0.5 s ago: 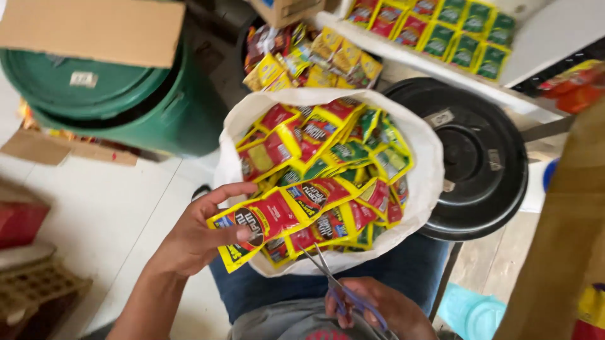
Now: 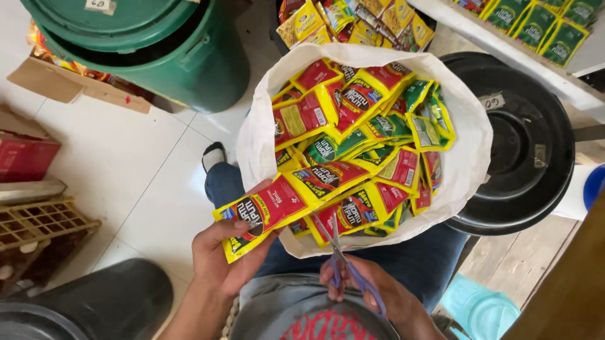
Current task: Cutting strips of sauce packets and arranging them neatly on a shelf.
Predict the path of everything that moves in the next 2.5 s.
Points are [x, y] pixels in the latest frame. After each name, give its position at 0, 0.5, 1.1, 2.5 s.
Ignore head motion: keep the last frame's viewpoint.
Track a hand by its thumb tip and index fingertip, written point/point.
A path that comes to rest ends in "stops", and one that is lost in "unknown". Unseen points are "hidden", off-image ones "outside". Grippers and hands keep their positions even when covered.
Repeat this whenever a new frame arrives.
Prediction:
strip of red and yellow sauce packets: [288, 201] [287, 221] [291, 249] [288, 247]
purple-handled scissors: [344, 263] [339, 278] [343, 295] [346, 295]
left hand: [247, 225]/[266, 194] [227, 271]/[258, 203] [270, 276]/[292, 235] [277, 275]/[293, 219]
right hand: [364, 292]/[326, 278] [359, 311]/[318, 284] [367, 324]/[326, 294] [358, 326]/[329, 287]

